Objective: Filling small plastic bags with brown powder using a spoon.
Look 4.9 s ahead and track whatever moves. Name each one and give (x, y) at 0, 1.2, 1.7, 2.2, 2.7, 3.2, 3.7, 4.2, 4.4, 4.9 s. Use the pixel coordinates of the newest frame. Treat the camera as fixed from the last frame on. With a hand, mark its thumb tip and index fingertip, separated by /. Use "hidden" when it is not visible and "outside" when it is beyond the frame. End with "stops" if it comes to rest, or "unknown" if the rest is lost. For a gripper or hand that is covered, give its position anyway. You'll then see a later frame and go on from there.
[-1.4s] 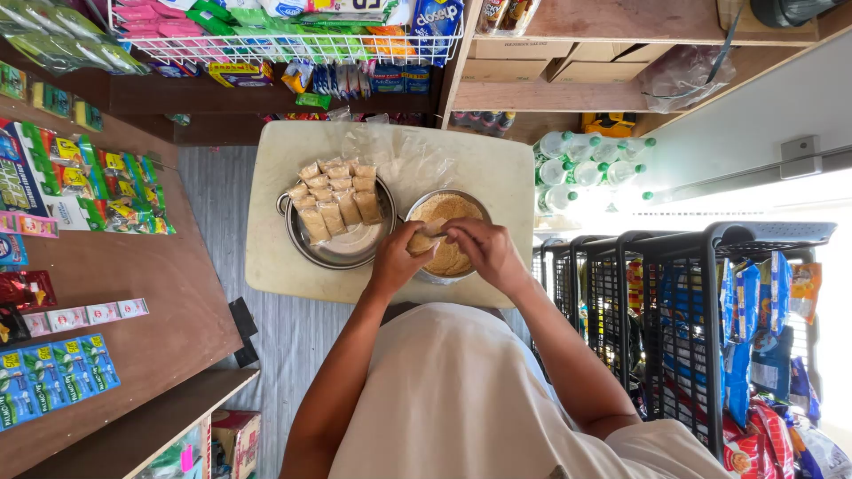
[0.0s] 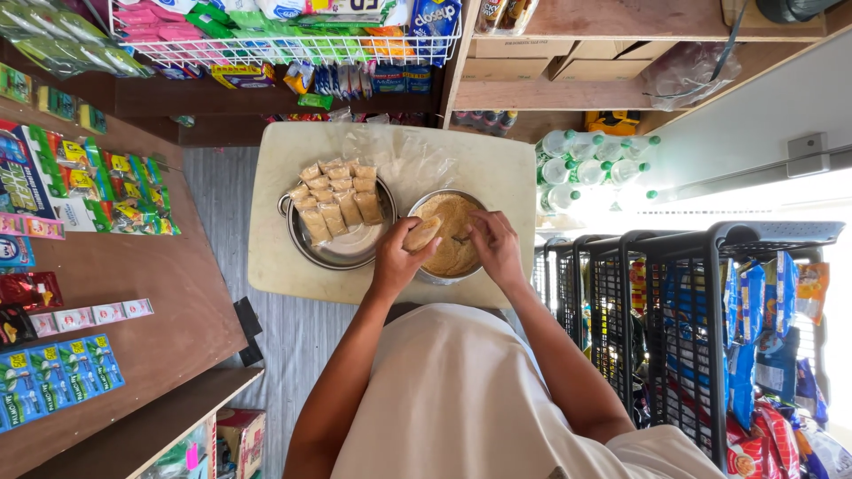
small plastic bag of brown powder: (422, 234) (441, 226) (446, 229) (453, 239) (429, 248) (453, 249) (455, 251) (449, 251) stops
left hand: (437, 239)/(421, 223) (446, 222)/(446, 213) (443, 216)/(447, 206) (459, 260)/(448, 223) (436, 256)/(437, 237) (455, 266)/(453, 252) (458, 284)/(456, 265) (449, 278)/(451, 266) (448, 280)/(453, 263) (447, 275)/(454, 253)
right hand: (469, 229)/(471, 213) (472, 224)/(475, 213) (440, 259)/(442, 233) (456, 222)/(442, 223) (501, 210)/(482, 233) (459, 238)/(441, 229) (468, 225)/(449, 221) (450, 236)/(429, 229) (449, 235)/(428, 228) (452, 219)/(428, 211)

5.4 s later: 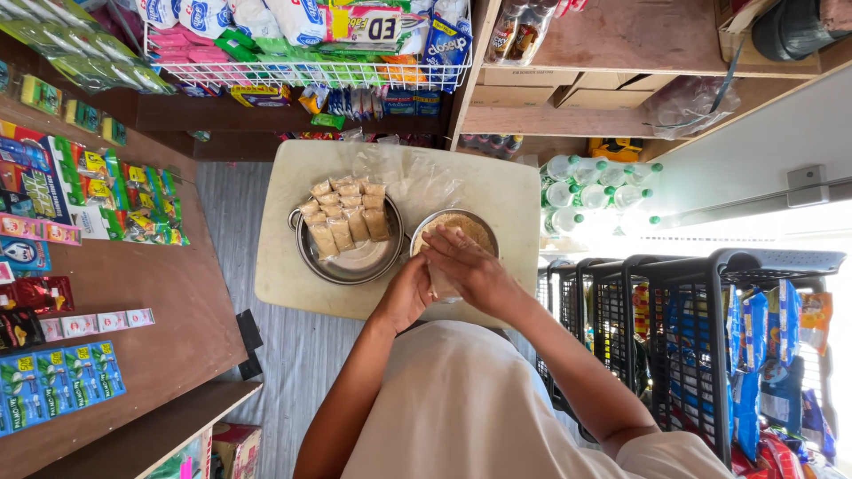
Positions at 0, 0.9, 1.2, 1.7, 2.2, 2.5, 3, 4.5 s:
small plastic bag of brown powder: (443, 279) (439, 248) (428, 256) (420, 253) (329, 225) (327, 239) (323, 245) (361, 242)
left hand: (420, 254)/(444, 251) (429, 260)/(418, 238) (425, 262)/(423, 253) (423, 262)/(413, 245) (330, 231)/(323, 212) (321, 249)/(326, 233) (316, 248)/(321, 231) (359, 251)/(358, 238)
right hand: (454, 276)/(425, 246) (470, 239)/(453, 232) (456, 244)/(443, 236) (441, 252)/(435, 239) (448, 256)/(438, 244) (440, 264)/(431, 257) stops

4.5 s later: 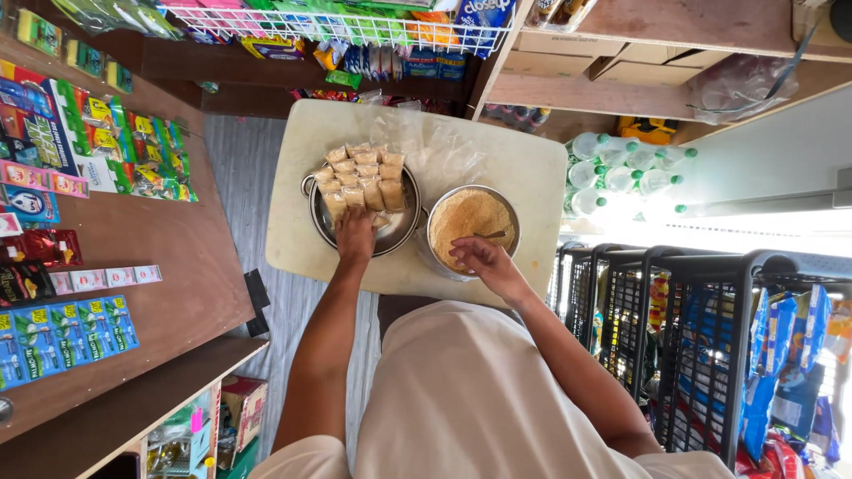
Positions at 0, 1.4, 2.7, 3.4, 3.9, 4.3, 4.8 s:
small plastic bag of brown powder: (377, 220) (410, 179) stops
small clear plastic bag: hidden hidden (443, 152) (454, 198) (452, 225) (478, 229) (477, 234)
left hand: (374, 228)/(374, 215) (420, 192)/(405, 189) (460, 160)/(443, 158) (444, 200)/(438, 177) (455, 221)/(445, 220) (465, 236)/(452, 238) (464, 244)/(449, 214)
right hand: (461, 254)/(453, 245) (470, 252)/(462, 244) (505, 228)/(496, 220) (481, 247)/(493, 207) (463, 263)/(476, 220) (499, 229)/(496, 229) (506, 222)/(499, 239)

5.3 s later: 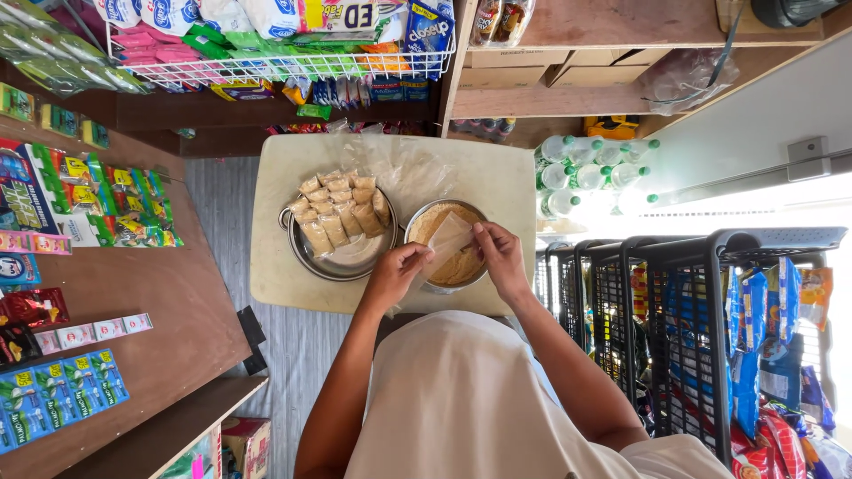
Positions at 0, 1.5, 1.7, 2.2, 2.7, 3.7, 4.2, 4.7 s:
small clear plastic bag: (446, 242) (436, 253) (435, 255) (431, 254) (426, 257) (429, 263) (432, 263) (429, 252)
left hand: (430, 256)/(430, 256) (426, 256)/(426, 252) (426, 260)/(425, 254) (437, 265)/(435, 238) (431, 269)/(429, 238) (436, 270)/(432, 247) (440, 270)/(435, 247) (433, 263)/(424, 246)
right hand: (477, 228)/(469, 240) (445, 254)/(445, 239) (447, 254)/(448, 246) (444, 257)/(446, 247) (442, 261)/(439, 251) (439, 266)/(437, 257) (439, 266)/(436, 256) (445, 270)/(448, 254)

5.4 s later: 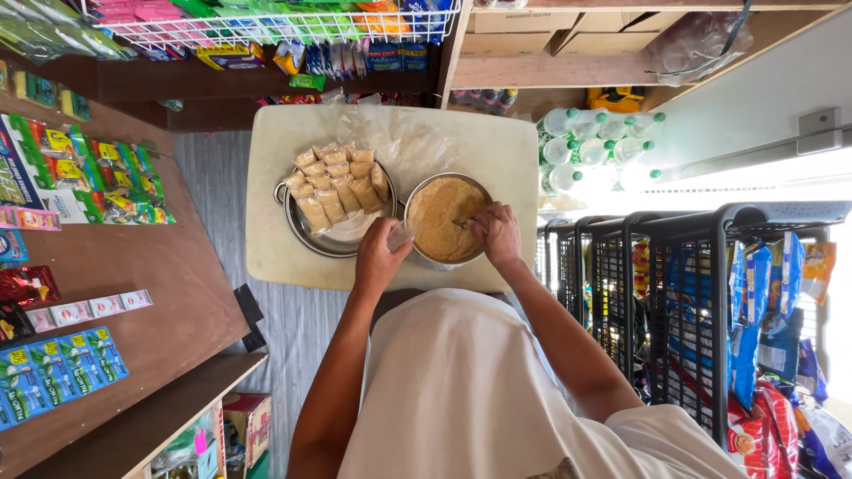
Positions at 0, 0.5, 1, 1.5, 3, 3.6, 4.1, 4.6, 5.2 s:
metal spoon: (467, 222) (456, 224) (466, 214) (463, 210) (464, 229) (467, 208) (441, 219) (469, 191) (456, 214)
small clear plastic bag: (399, 237) (402, 237) (414, 228) (416, 229) (414, 231) (419, 228) (418, 227) stops
left hand: (411, 240)/(397, 226) (411, 242)/(401, 226) (416, 237)/(409, 219) (423, 238)/(416, 217) (425, 237)/(416, 220) (427, 236)/(416, 217) (428, 229)/(416, 211) (422, 229)/(409, 216) (422, 232)/(409, 219)
right hand: (471, 222)/(475, 214) (463, 216)/(463, 214) (492, 199)/(484, 203) (495, 190)/(483, 196) (486, 214)/(479, 217) (498, 191)/(488, 196) (456, 225)/(450, 218) (477, 191)/(472, 186) (471, 202)/(467, 206)

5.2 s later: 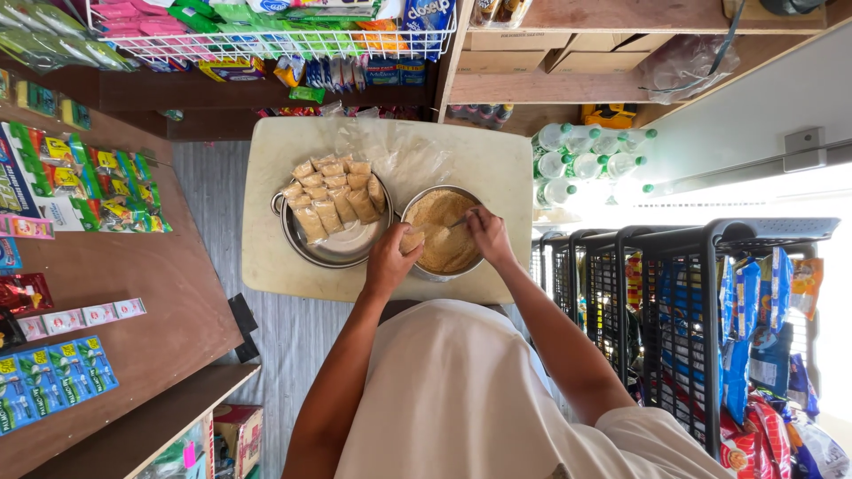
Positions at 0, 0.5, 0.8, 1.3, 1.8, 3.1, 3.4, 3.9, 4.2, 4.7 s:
metal spoon: (455, 225) (469, 214) (452, 221) (466, 212) (454, 238) (447, 227) (466, 209) (452, 232) (466, 221) (464, 219)
right hand: (470, 213)/(466, 217) (501, 197)/(490, 200) (473, 213)/(464, 212) (500, 204)/(492, 203) (462, 227)/(459, 233) (472, 227)/(464, 223) (488, 202)/(482, 202) (460, 223)/(456, 228) (492, 209)/(482, 211) (495, 200)/(484, 205)

